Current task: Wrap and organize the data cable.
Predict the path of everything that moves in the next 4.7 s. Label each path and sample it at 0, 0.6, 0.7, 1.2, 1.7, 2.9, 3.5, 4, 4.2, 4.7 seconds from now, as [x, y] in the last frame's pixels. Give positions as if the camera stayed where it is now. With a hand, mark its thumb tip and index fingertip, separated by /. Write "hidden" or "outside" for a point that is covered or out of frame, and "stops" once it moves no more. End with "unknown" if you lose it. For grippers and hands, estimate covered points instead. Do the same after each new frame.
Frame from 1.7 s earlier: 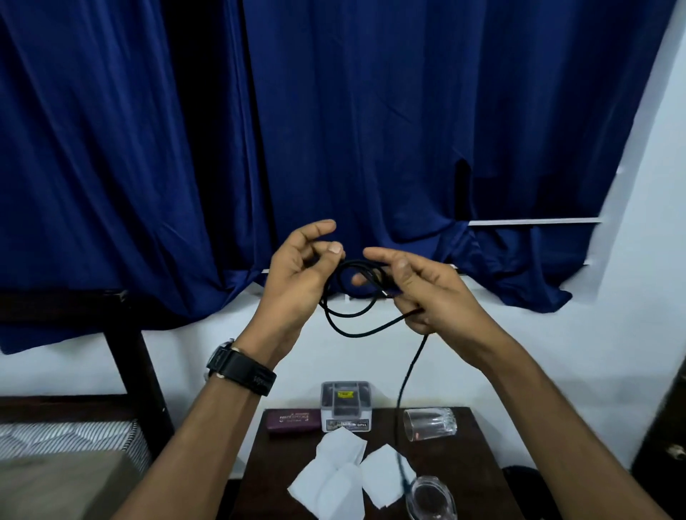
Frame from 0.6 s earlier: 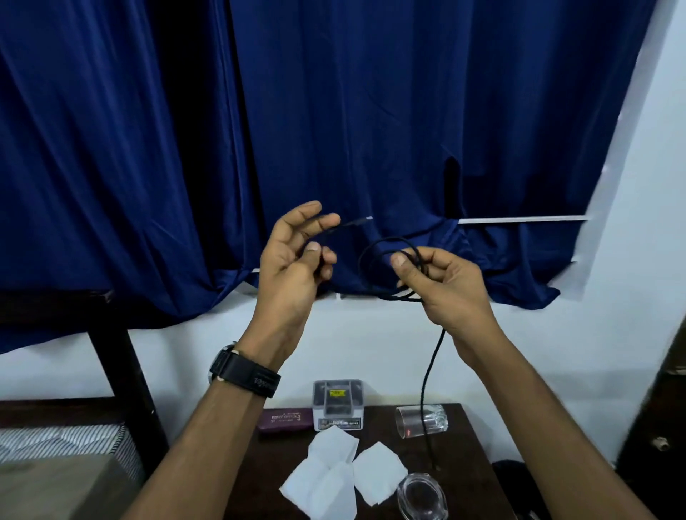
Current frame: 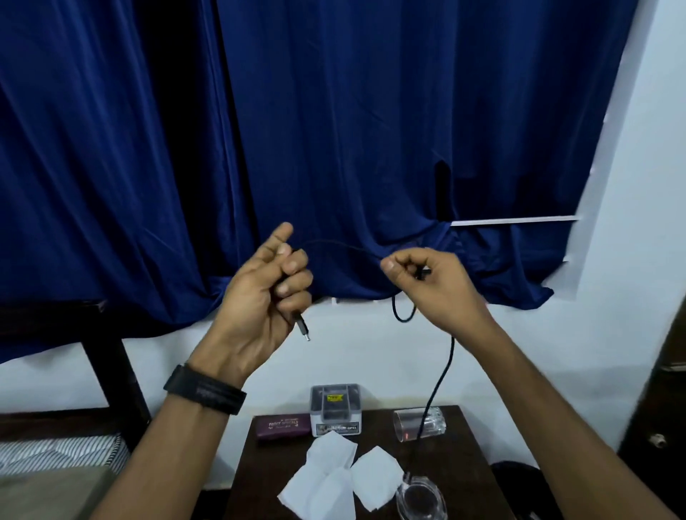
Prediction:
black data cable: [401, 289] [351, 327] [352, 326] [373, 274] [302, 331] [307, 303] [298, 290] [336, 317] [334, 322] [339, 328]
left hand: [295, 255]/[300, 231] [303, 263]/[305, 222] [304, 287]/[329, 241] [344, 275]/[334, 345] [265, 228]/[284, 213] [295, 247]/[319, 238] [289, 242]/[326, 239] [325, 258]/[330, 327] [315, 260]/[314, 319] [316, 270]/[335, 274]
right hand: [386, 262]/[383, 270] [357, 339]/[354, 339] [369, 331]/[358, 329] [370, 276]/[379, 270] [322, 320]/[334, 341] [335, 329]/[350, 346] [338, 328]/[353, 348] [344, 284]/[328, 268] [333, 312]/[350, 242] [360, 326]/[335, 301]

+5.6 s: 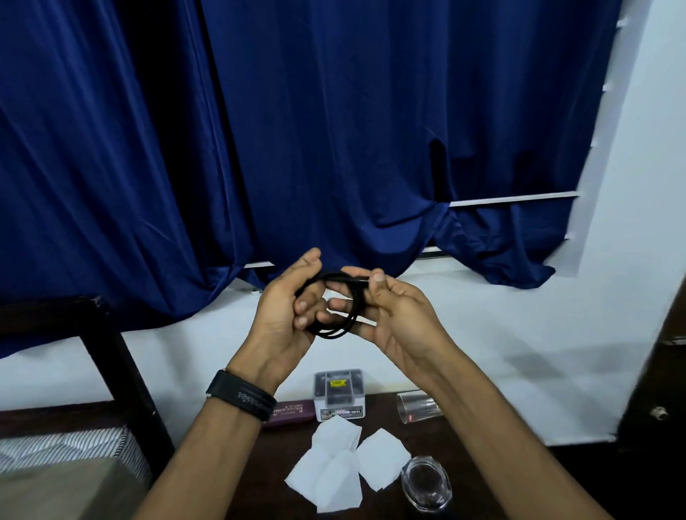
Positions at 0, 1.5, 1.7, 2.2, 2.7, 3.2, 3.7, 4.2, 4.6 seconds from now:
black data cable: [334, 303] [333, 325] [328, 322] [335, 328] [342, 363] [386, 379] [377, 392] [375, 396] [377, 401]
left hand: [318, 262]/[326, 253] [317, 284]/[327, 282] [308, 286]/[319, 275] [307, 317]/[314, 304] [327, 364]/[309, 345] [336, 417]/[330, 410] [335, 430]/[332, 423] [338, 428]/[336, 422] [333, 426]/[330, 422]
right hand: [374, 271]/[344, 276] [351, 326]/[339, 306] [342, 324]/[343, 301] [350, 331]/[353, 321] [357, 366]/[359, 357] [397, 382]/[399, 376] [384, 389]/[387, 385] [385, 394]/[387, 382] [386, 383]/[391, 379]

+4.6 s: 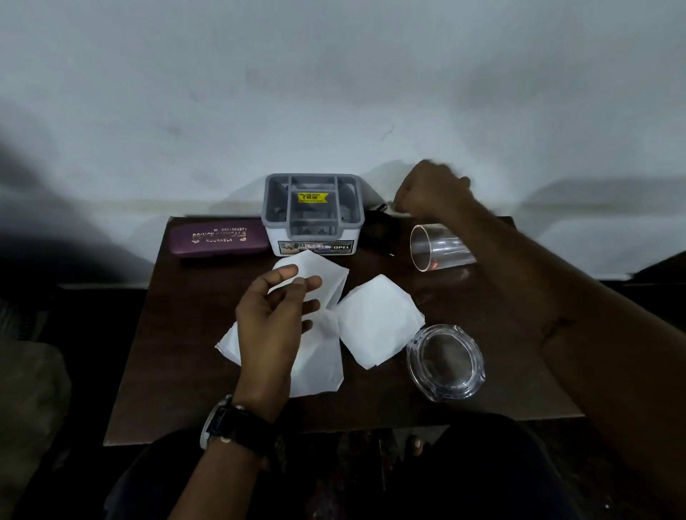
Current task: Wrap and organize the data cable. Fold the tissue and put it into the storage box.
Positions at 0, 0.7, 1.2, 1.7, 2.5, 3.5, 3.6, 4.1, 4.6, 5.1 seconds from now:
white tissue: [318, 359] [318, 359] [318, 359] [331, 309] [381, 294] [361, 332] [363, 332] [367, 334] [366, 331] [361, 326]
left hand: [301, 280]/[296, 270] [252, 335]/[245, 311] [323, 345]/[315, 286] [342, 307]/[335, 272] [339, 299]/[325, 280] [323, 320]/[320, 296] [335, 322]/[322, 298] [358, 335]/[342, 294] [354, 329]/[338, 291] [342, 321]/[350, 293]
right hand: [399, 205]/[408, 198] [411, 278]/[408, 271] [406, 285]/[402, 276] [346, 327]/[341, 300] [397, 277]/[397, 277] [369, 318]/[377, 301] [370, 321]/[379, 302] [364, 328]/[377, 295] [368, 320]/[378, 298] [380, 306]/[375, 277]

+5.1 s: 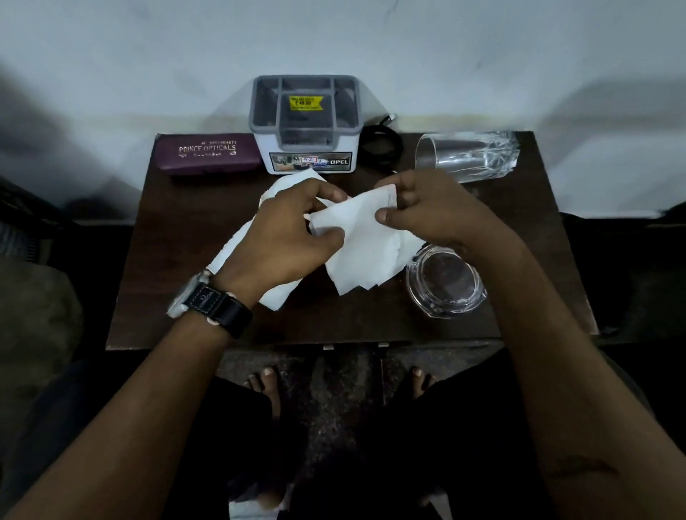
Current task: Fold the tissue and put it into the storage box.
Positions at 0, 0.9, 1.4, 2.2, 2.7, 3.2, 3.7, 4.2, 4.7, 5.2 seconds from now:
white tissue: [357, 238] [357, 212] [357, 208] [375, 241] [372, 234] [371, 233] [389, 166] [385, 161] [374, 170] [368, 170]
white tissue: [399, 257] [399, 257] [399, 257] [399, 257] [361, 271] [362, 258] [374, 160] [366, 148] [354, 160] [305, 158]
left hand: [337, 232]/[345, 202] [346, 204]/[336, 181] [351, 204]/[337, 182] [343, 248]/[327, 226] [342, 249]/[325, 223] [341, 247]/[329, 219] [354, 179]/[355, 167] [338, 172]/[328, 147] [336, 170]/[323, 143] [327, 167]/[317, 143]
right hand: [378, 219]/[374, 191] [389, 164]/[381, 170] [380, 175]/[375, 174] [383, 220]/[385, 212] [377, 214]/[389, 203] [370, 231]/[391, 221] [393, 158]/[385, 152] [398, 137]/[383, 140] [390, 143]/[377, 142] [391, 142]/[382, 137]

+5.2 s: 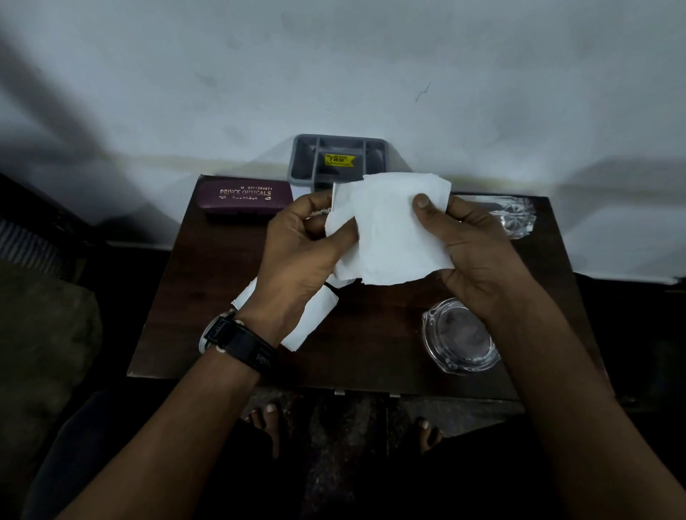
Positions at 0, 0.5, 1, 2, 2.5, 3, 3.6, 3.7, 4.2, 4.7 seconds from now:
white tissue: [394, 228] [387, 245] [396, 237] [374, 235] [314, 249] [369, 226] [389, 225] [382, 231] [389, 250] [377, 235]
white tissue: [348, 227] [342, 235] [363, 228] hidden hidden [329, 230] [378, 264] [374, 277] hidden hidden
left hand: [358, 224]/[351, 202] [356, 238]/[358, 212] [345, 192]/[347, 189] [354, 231]/[374, 213] unknown
right hand: [418, 205]/[409, 199] [384, 230]/[387, 209] [391, 221]/[405, 198] [433, 181]/[371, 196] [341, 242]/[347, 188] [384, 215]/[384, 225] [418, 201]/[397, 187] [397, 211]/[390, 197] [383, 244]/[393, 199] [401, 197]/[413, 183]

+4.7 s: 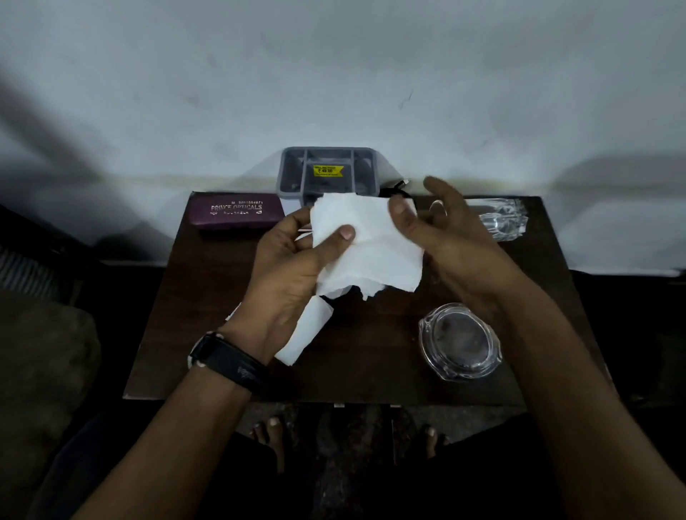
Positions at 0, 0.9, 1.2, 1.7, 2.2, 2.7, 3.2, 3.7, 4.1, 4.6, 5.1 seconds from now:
white tissue: [367, 244] [317, 248] [262, 241] [225, 244] [249, 258] [253, 241] [210, 236] [164, 232] [177, 229] hidden hidden
white tissue: [354, 289] [354, 289] [354, 289] [300, 268] [227, 236] [264, 271] [221, 257] [161, 239] [180, 243] hidden hidden
white tissue: [303, 327] [303, 327] [303, 327] [303, 327] [303, 327] [303, 327] [303, 327] [271, 319] [309, 266] [315, 283] [315, 283]
left hand: [349, 236]/[336, 214] [329, 244]/[344, 226] [266, 249]/[268, 231] [226, 251]/[228, 237] [263, 261]/[273, 247] [278, 260]/[304, 246] [256, 247]/[258, 240] [193, 226]/[196, 220] [212, 233]/[211, 220] [302, 262]/[327, 266] [306, 273]/[317, 270]
right hand: [386, 207]/[401, 191] [336, 239]/[338, 226] [347, 228]/[352, 226] [328, 266]/[339, 266] [321, 227]/[304, 203] [306, 265]/[309, 218] [301, 225]/[319, 199] [278, 325]/[288, 310] [321, 275]/[304, 248] [331, 286]/[311, 238] [319, 272]/[311, 225]

